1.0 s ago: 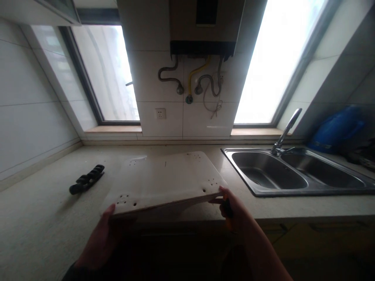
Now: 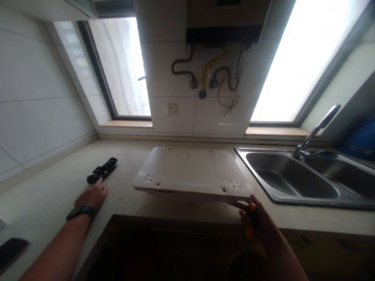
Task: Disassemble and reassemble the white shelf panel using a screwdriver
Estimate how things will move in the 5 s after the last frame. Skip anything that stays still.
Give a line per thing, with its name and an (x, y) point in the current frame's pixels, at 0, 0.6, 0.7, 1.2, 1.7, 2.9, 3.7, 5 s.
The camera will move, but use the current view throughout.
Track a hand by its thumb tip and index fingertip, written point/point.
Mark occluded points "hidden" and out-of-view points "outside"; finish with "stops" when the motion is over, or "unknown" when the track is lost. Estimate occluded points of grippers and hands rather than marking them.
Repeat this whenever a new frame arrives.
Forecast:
dark metal screw: hidden hidden (107, 181) (111, 182) (106, 181) (157, 180) (154, 181) (156, 185)
left hand: (109, 185)/(103, 183) (108, 181)/(104, 180) (109, 182)/(107, 180) (112, 182)/(108, 183) (107, 179)/(105, 179) (158, 177)/(159, 176) (155, 180)/(156, 179) (147, 181)/(152, 176)

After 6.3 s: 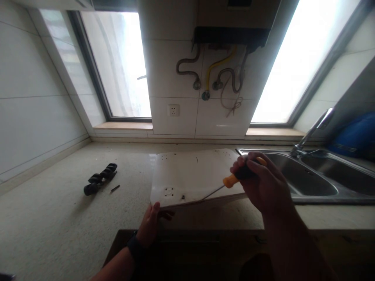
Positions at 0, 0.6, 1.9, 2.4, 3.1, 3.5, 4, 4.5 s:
orange and black screwdriver: (232, 180) (203, 176) (181, 170) (183, 170) (179, 173) (184, 172) stops
right hand: (248, 162)/(251, 161) (212, 159)/(218, 157) (182, 157)/(175, 144) (181, 157)/(180, 144) (185, 155)/(175, 147) (183, 155)/(189, 149) (183, 162)/(184, 145) (181, 167)/(184, 148)

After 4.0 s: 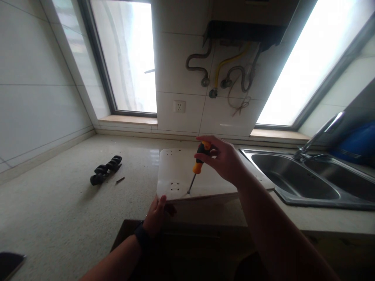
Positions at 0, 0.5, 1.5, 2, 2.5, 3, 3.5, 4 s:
left hand: (165, 194)/(171, 200) (165, 194)/(171, 201) (165, 194)/(171, 200) (166, 194)/(171, 200) (166, 194)/(171, 200) (163, 188)/(173, 190) (168, 191)/(176, 190) (167, 189)/(176, 199)
right hand: (196, 156)/(196, 140) (193, 161)/(196, 143) (194, 157)/(198, 139) (195, 162)/(198, 142) (199, 162)/(198, 140) (190, 167)/(192, 146) (188, 167)/(191, 147) (188, 159)/(192, 146)

